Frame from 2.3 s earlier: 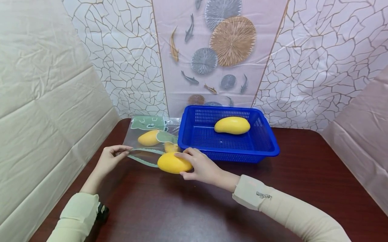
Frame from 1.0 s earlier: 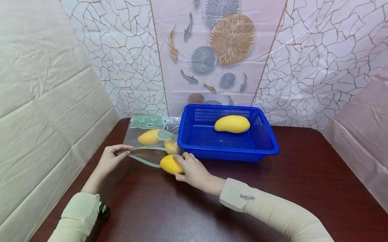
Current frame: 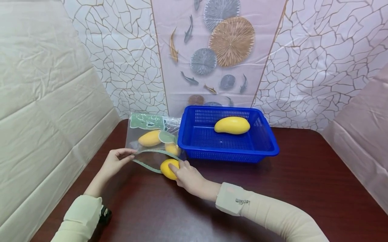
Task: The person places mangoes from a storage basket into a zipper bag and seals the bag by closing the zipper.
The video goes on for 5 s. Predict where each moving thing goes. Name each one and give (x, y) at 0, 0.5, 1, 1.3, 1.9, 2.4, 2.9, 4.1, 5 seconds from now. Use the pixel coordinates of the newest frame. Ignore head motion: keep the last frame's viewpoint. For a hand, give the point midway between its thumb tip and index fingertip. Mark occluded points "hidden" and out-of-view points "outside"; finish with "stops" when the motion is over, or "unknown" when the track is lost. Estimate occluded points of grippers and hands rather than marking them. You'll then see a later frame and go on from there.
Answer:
small yellow mango: (171, 169) (165, 169) (161, 162) (159, 161) (156, 154) (155, 147) (156, 140) stops
right hand: (177, 172) (171, 171) (166, 165) (164, 164) (159, 160) (157, 154) (157, 145) (156, 158) (165, 172)

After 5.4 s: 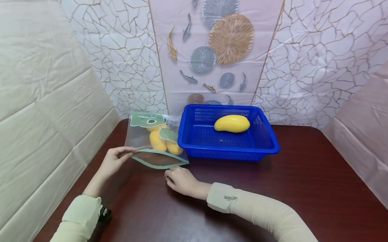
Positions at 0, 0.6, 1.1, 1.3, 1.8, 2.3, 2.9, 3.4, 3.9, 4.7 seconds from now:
right hand: (171, 178) (176, 182) (181, 185) (182, 187) (181, 185) (188, 179) (202, 158) (218, 148) (228, 137) (233, 124)

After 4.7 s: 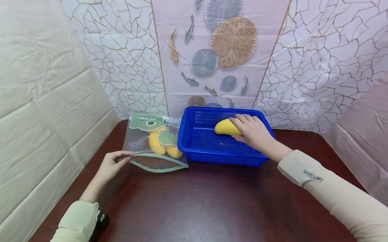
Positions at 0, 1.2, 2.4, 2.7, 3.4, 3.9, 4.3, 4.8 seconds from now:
large yellow mango: (232, 127) (233, 127) (233, 128) (232, 128) (232, 130) (234, 126) (234, 123) (238, 120)
right hand: (235, 128) (238, 125) (241, 123) (243, 124) (241, 128) (242, 125) (242, 124) (248, 121)

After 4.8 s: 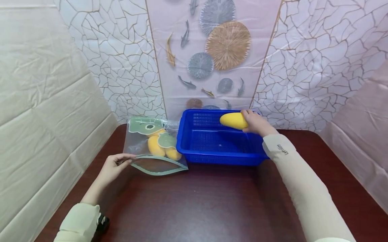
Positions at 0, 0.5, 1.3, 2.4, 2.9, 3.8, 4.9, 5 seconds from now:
large yellow mango: (235, 121) (237, 123) (232, 125) (235, 133) (231, 137) (217, 147) (190, 167) (188, 169)
right hand: (245, 122) (246, 124) (240, 125) (240, 134) (237, 140) (226, 153) (201, 173) (199, 174)

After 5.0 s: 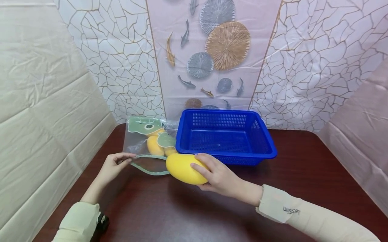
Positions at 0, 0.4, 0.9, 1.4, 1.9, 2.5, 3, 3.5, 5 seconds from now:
large yellow mango: (188, 169) (181, 172) (172, 176) (168, 173) (165, 172) (161, 168) (159, 166) (157, 156) (156, 143)
left hand: (139, 157) (139, 157) (138, 158) (138, 158) (139, 159) (139, 160) (139, 160) (137, 160) (129, 158)
right hand: (198, 174) (191, 177) (180, 182) (173, 175) (170, 176) (162, 174) (158, 174) (155, 166) (155, 159)

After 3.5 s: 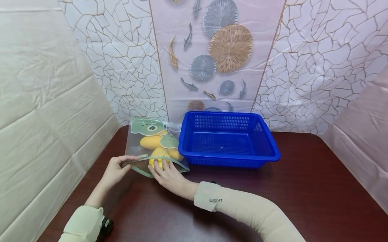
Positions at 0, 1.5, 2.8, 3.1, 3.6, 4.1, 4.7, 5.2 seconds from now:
large yellow mango: (159, 158) (158, 145) (155, 147) stops
left hand: (140, 162) (132, 160) (124, 166) (119, 166) (125, 162) (127, 161) stops
right hand: (158, 168) (158, 161) (153, 177) (146, 180) (135, 176) (126, 164) (128, 161) (130, 159)

